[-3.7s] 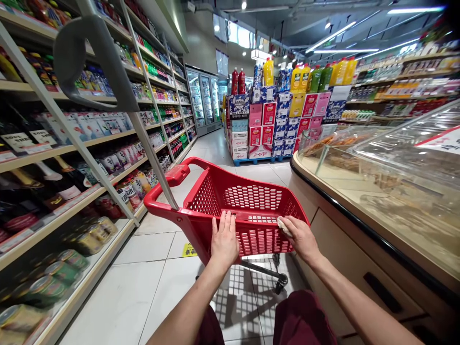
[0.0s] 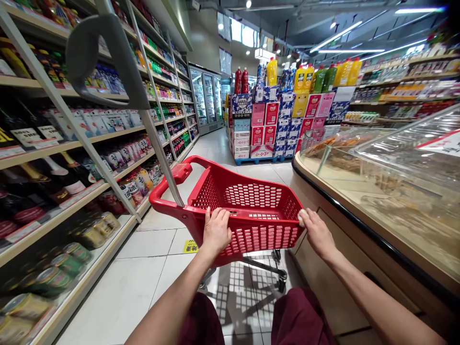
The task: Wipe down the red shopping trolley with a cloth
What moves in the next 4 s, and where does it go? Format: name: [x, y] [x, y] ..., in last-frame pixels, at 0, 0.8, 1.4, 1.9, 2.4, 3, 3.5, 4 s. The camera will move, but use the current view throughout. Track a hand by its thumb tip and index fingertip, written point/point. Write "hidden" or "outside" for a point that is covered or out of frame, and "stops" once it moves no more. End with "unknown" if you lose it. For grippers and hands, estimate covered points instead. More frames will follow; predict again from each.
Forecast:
small white cloth: [302, 218] [299, 220] [262, 219] [262, 219] [199, 217] [219, 239] [244, 213] [260, 225]
left hand: [228, 227]/[231, 214] [228, 228]/[232, 214] [226, 229]/[232, 214] [198, 224]/[201, 206] [180, 219]/[187, 205] [178, 219]/[186, 202] [223, 227]/[230, 211] [242, 228]/[247, 212]
right hand: [300, 224]/[292, 213] [301, 226]/[293, 212] [272, 227]/[263, 213] [265, 226]/[257, 211] [199, 234]/[188, 228] [223, 243]/[213, 240] [249, 233]/[241, 224] [268, 235]/[257, 227]

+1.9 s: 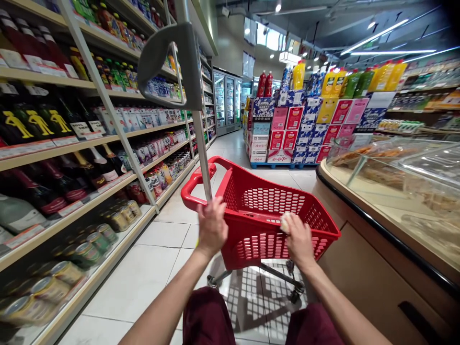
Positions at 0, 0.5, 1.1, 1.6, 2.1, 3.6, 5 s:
red shopping trolley: [263, 215] [261, 210] [260, 211] [258, 205] [258, 206] [257, 206] [254, 209]
small white cloth: [285, 223] [224, 212] [241, 236] [267, 214] [282, 229] [330, 232] [277, 221]
left hand: [224, 219]/[228, 201] [208, 212]/[214, 199] [205, 211]/[213, 196] [246, 226]/[253, 211] [264, 229]/[271, 213] [275, 238]/[280, 219] [274, 244]/[278, 222]
right hand: [288, 230]/[281, 214] [223, 228]/[214, 221] [245, 241]/[235, 236] [272, 235]/[264, 225] [290, 241]/[279, 230] [336, 248]/[327, 234] [294, 233]/[283, 218]

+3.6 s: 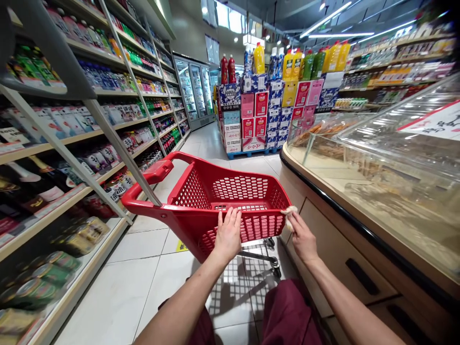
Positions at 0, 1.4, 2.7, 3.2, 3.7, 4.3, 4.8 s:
small white cloth: [290, 215] [239, 215] [252, 207] [235, 206] [238, 208] [284, 209] [264, 210]
left hand: [238, 233]/[241, 212] [236, 239]/[240, 216] [221, 232]/[219, 211] [223, 233]/[222, 211] [223, 233]/[223, 211] [214, 233]/[216, 210] [215, 234]/[217, 210]
right hand: [295, 229]/[288, 217] [256, 224]/[243, 211] [267, 221]/[254, 207] [254, 223]/[242, 207] [259, 222]/[246, 208] [283, 218]/[277, 206] [267, 219]/[260, 204]

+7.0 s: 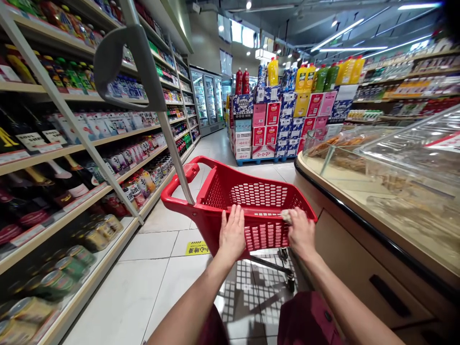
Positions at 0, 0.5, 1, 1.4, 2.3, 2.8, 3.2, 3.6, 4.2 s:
small white cloth: [286, 216] [275, 213] [238, 208] [173, 180] [207, 244] [205, 247] [233, 230] [253, 212] [254, 212]
left hand: [239, 230]/[241, 211] [246, 233]/[246, 213] [215, 223]/[213, 201] [172, 221]/[176, 199] [171, 223]/[178, 200] [173, 230]/[179, 204] [232, 236]/[238, 237] [237, 215]/[236, 207] [230, 222]/[232, 208]
right hand: [293, 226]/[287, 210] [294, 228]/[284, 212] [251, 216]/[238, 202] [179, 199]/[164, 196] [206, 254]/[200, 253] [212, 254]/[202, 251] [241, 237]/[236, 218] [256, 220]/[247, 208] [254, 217]/[249, 205]

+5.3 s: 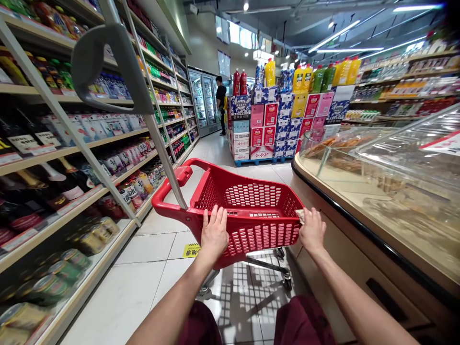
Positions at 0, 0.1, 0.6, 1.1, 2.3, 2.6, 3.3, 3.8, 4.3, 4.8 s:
small white cloth: [300, 216] [274, 214] [242, 238] [272, 216] [197, 216] [221, 214] [255, 124] [278, 196] [250, 194] [249, 193]
left hand: [225, 231]/[227, 211] [226, 231]/[227, 211] [218, 233]/[223, 212] [229, 236]/[232, 215] [185, 220]/[181, 207] [194, 220]/[189, 209] [244, 230]/[243, 217] [233, 205]/[229, 193] [250, 204]/[254, 191] [245, 197]/[245, 189]
right hand: [299, 223]/[295, 208] [286, 223]/[278, 207] [249, 245]/[236, 238] [283, 231]/[272, 218] [214, 224]/[203, 215] [231, 223]/[222, 209] [252, 157]/[231, 147] [289, 199]/[277, 185] [253, 211]/[249, 183] [265, 207]/[262, 187]

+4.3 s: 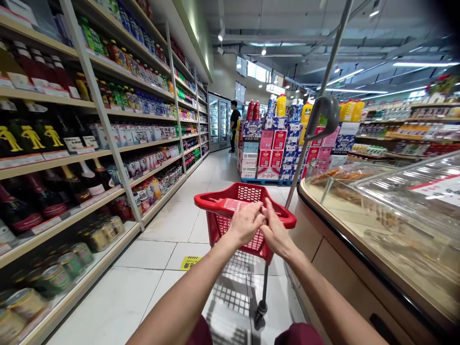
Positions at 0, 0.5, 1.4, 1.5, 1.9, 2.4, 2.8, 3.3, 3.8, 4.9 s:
red shopping trolley: [243, 218] [243, 218] [245, 220] [245, 219] [246, 219] [244, 218] [244, 220] [259, 218] [276, 218] [261, 214]
small white cloth: [263, 209] [261, 208] [272, 216] [262, 212] [264, 209] [219, 200] [220, 201] [255, 204] [287, 206] [285, 208]
left hand: [262, 218]/[266, 207] [258, 211]/[257, 205] [269, 217]/[269, 212] [260, 214]/[261, 207] [266, 216]/[266, 210] [228, 204]/[229, 199] [232, 204]/[232, 198] [260, 204]/[258, 200] [284, 206]/[279, 201] [280, 208]/[280, 204]
right hand: [264, 225]/[262, 200] [274, 222]/[273, 204] [285, 223]/[289, 206] [289, 223]/[292, 206] [290, 220]/[294, 204] [272, 218]/[273, 202] [275, 220]/[275, 204] [282, 215]/[279, 198] [295, 213]/[285, 196] [298, 213]/[302, 198]

